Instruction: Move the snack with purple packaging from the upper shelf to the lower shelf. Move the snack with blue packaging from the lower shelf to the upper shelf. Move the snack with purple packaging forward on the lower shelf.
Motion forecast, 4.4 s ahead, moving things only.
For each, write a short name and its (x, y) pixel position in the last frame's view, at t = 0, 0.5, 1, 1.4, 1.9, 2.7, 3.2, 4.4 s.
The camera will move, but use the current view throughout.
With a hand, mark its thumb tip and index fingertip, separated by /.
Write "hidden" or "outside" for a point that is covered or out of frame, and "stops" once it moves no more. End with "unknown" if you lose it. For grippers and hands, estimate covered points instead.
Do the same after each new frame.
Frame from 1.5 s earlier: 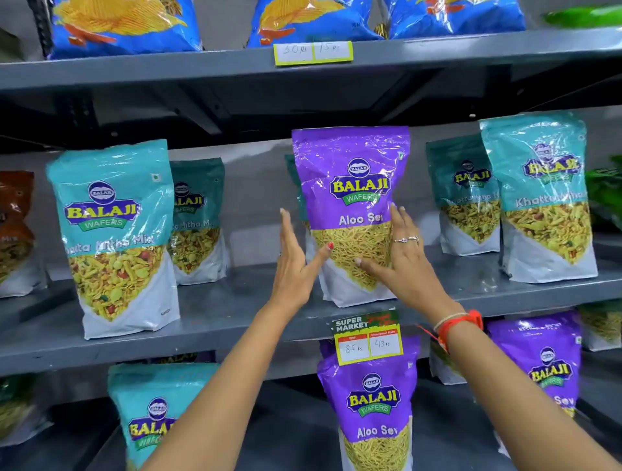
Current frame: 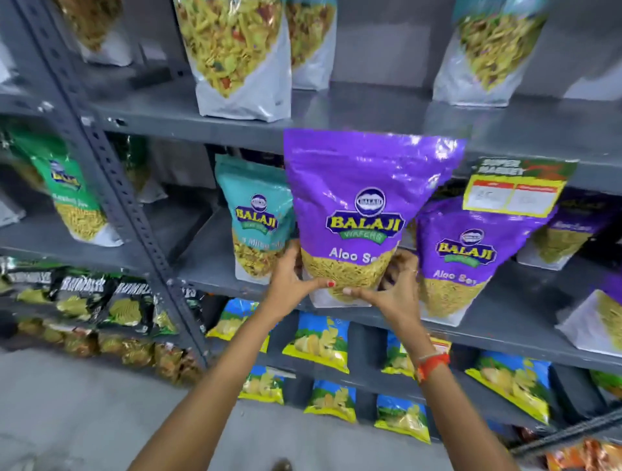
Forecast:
purple Balaji Aloo Sev snack pouch: (358, 223) (349, 235) stops
teal-blue Balaji Khatta Mitha snack pouch: (257, 221) (257, 221) (257, 221) (256, 222) (243, 203) outside outside (418, 106)
left hand: (339, 283)/(317, 242) (326, 275)/(315, 244) (256, 264)/(235, 248) (247, 267)/(234, 245) (234, 261)/(212, 238) (524, 40)/(468, 22) (532, 66)/(480, 63) (328, 277)/(314, 254)
right hand: (343, 290)/(386, 254) (333, 284)/(368, 262) (275, 282)/(298, 261) (258, 267)/(281, 244) (251, 268)/(284, 233) (554, 44)/outside (559, 55)/(611, 29) (334, 281)/(361, 259)

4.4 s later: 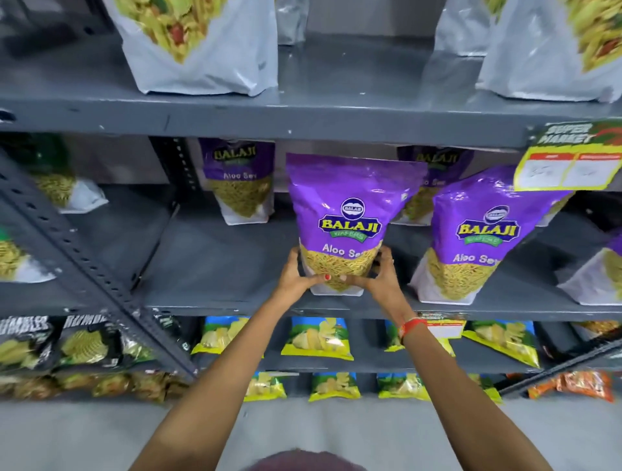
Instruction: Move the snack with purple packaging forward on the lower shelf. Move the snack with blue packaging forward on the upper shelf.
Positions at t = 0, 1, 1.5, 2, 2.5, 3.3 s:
purple Balaji Aloo Sev snack pouch: (347, 228) (227, 224) (222, 229) (216, 237) stops
teal-blue Balaji Khatta Mitha snack pouch: (556, 47) (556, 47) (556, 47) (556, 47) (556, 47) outside
left hand: (334, 279)/(309, 251) (219, 278)/(202, 252) (213, 285)/(197, 253) (213, 255)/(190, 241) (563, 17)/outside outside
right hand: (342, 282)/(367, 251) (236, 281)/(262, 253) (228, 285)/(257, 255) (288, 265)/(301, 238) outside outside

